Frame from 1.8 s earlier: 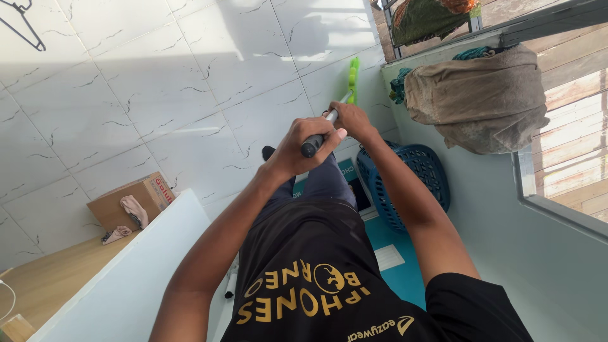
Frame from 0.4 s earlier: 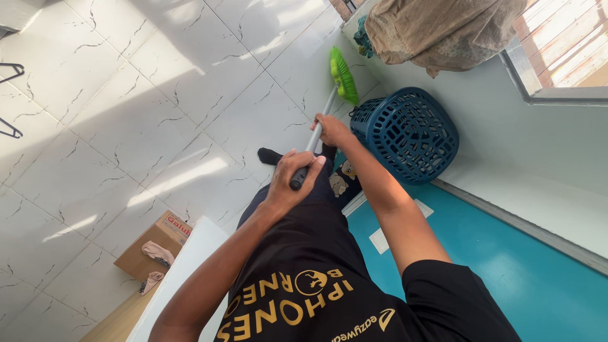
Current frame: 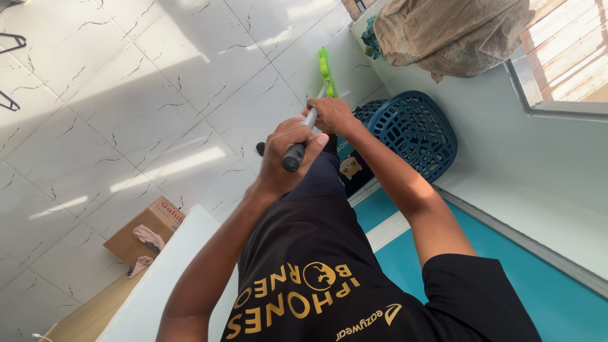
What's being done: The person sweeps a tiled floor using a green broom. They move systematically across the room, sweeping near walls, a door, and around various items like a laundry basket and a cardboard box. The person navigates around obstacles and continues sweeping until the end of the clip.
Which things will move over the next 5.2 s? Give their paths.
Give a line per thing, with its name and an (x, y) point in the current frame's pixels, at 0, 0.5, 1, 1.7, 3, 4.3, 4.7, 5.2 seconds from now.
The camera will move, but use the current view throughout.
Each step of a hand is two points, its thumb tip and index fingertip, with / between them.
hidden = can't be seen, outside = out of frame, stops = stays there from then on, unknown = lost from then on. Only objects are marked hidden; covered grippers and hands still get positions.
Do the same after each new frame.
green broom with grey handle: (315, 107) (313, 118) (305, 123) (306, 139) (237, 238) (218, 330) outside (216, 327)
left hand: (323, 138)/(310, 152) (339, 140)/(334, 156) (354, 151)/(344, 164) (354, 177)/(329, 178) (254, 231)/(248, 229) (227, 278)/(229, 277) (233, 294)/(231, 292) (224, 274)/(224, 269)
right hand: (303, 112)/(313, 114) (304, 128)/(308, 126) (308, 130)/(303, 122) (298, 142)/(290, 140) (271, 287)/(219, 294) outside outside outside

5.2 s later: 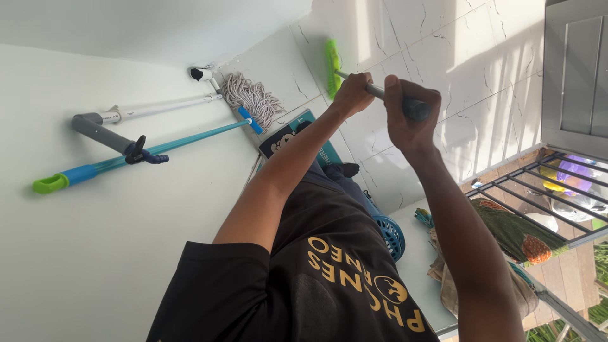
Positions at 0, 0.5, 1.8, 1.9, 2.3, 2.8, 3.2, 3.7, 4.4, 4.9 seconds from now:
green broom with grey handle: (356, 83) (351, 81) (431, 139) (442, 144) (522, 134) (509, 159) (530, 133) (568, 140) outside (596, 214)
left hand: (370, 89)/(370, 87) (360, 90)/(360, 92) (411, 147)/(410, 143) (418, 147)/(418, 142) (480, 138)/(478, 137) (471, 157)/(469, 154) (488, 132)/(488, 132) (594, 135)/(584, 134) outside outside
right hand: (391, 76)/(386, 102) (443, 79)/(426, 111) (470, 168)/(467, 185) (471, 175)/(469, 188) (567, 184)/(568, 205) (545, 188)/(548, 204) (544, 170)/(545, 181) (548, 139)/(541, 149) (562, 182)/(550, 184) (537, 186)/(543, 184)

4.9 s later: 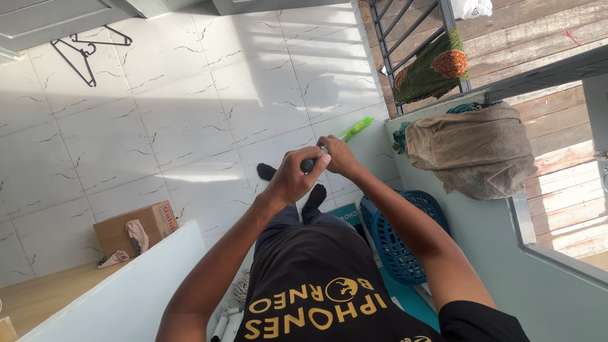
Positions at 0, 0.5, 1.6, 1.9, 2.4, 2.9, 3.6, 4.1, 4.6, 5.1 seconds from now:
green broom with grey handle: (334, 144) (304, 120) (293, 101) (306, 93) (307, 95) (241, 62) (344, 26) (269, 16) outside (249, 8)
left hand: (327, 158)/(319, 169) (312, 155)/(297, 158) (294, 117)/(287, 122) (280, 105)/(276, 110) (284, 112)/(278, 117) (251, 81)/(230, 86) (338, 37)/(327, 51) (289, 10)/(275, 31) (299, 5)/(283, 21) outside/(255, 2)
right hand: (318, 156)/(319, 145) (287, 142)/(294, 133) (281, 119)/(286, 119) (295, 112)/(303, 113) (299, 120)/(298, 115) (234, 93)/(239, 98) (328, 61)/(336, 67) (258, 54)/(266, 64) (291, 35)/(304, 41) (258, 48)/(259, 46)

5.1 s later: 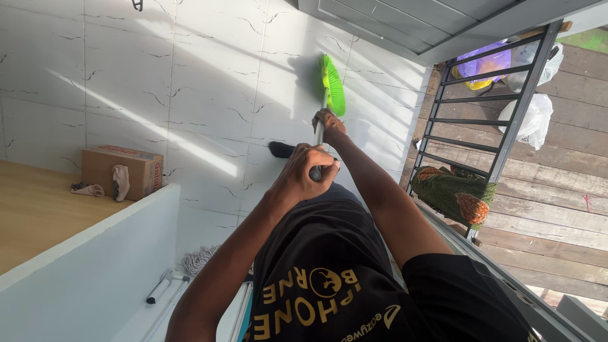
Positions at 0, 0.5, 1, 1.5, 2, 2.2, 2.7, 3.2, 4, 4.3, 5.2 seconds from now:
green broom with grey handle: (323, 116) (289, 90) (326, 73) (233, 41) (300, 76) (280, 63) outside (276, 2) outside outside (136, 125)
left hand: (338, 164)/(328, 172) (302, 142)/(276, 156) (314, 111)/(302, 121) (220, 78)/(203, 95) (269, 103)/(261, 114) (261, 98)/(255, 105) (235, 5)/(215, 24) (264, 4)/(262, 10) outside outside (134, 92)/(153, 109)
right hand: (314, 123)/(315, 120) (283, 104)/(288, 102) (322, 92)/(326, 88) (238, 66)/(247, 67) (300, 89)/(308, 93) (280, 83)/(287, 84) (245, 35)/(254, 39) (270, 41)/(275, 36) outside outside (69, 79)/(81, 93)

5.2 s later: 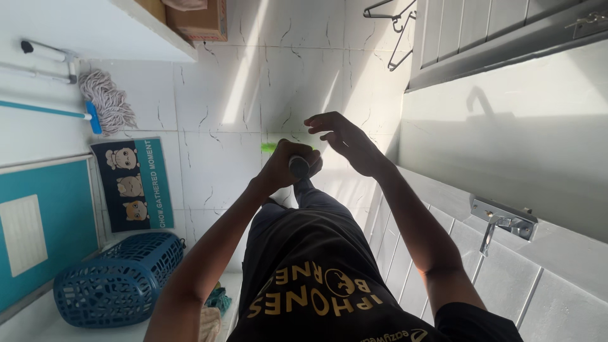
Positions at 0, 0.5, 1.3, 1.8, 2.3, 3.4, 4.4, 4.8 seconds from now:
green broom with grey handle: (287, 156) (219, 192) (223, 199) (188, 253) (178, 252) (115, 182) (110, 149) (84, 133)
left hand: (317, 155)/(305, 171) (254, 182)/(241, 178) (258, 184)/(258, 175) (225, 227)/(219, 223) (215, 222)/(217, 213) (163, 156)/(169, 159) (166, 134)/(166, 130) (149, 124)/(148, 119)
right hand: (326, 141)/(311, 127) (243, 178)/(256, 188) (204, 247)/(233, 246) (179, 275)/(203, 284) (144, 306)/(174, 302) (53, 224)/(81, 219) (17, 158)/(58, 166) outside/(9, 150)

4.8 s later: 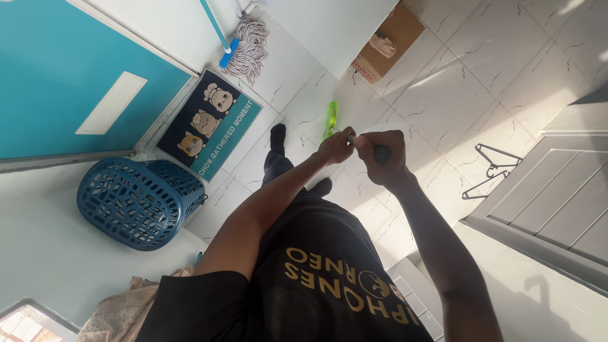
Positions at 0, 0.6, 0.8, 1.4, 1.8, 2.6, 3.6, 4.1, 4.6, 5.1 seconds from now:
green broom with grey handle: (346, 136) (280, 14) (289, 3) (344, 29) (323, 3) (385, 55) (440, 90) (422, 83) (474, 117) (549, 199)
left hand: (354, 142)/(352, 136) (300, 48)/(300, 42) (301, 39)/(304, 33) (352, 68)/(350, 65) (331, 41)/(327, 37) (383, 86)/(379, 83) (423, 118)/(421, 112) (402, 103)/(398, 99) (446, 135)/(443, 132) (528, 165)/(520, 168)
right hand: (359, 134)/(362, 149) (327, 8)/(325, 42) outside/(329, 17) outside/(384, 25) outside/(368, 7) outside/(413, 32) (504, 61)/(490, 77) (505, 71)/(486, 98) (531, 113)/(519, 121) (559, 209)/(545, 208)

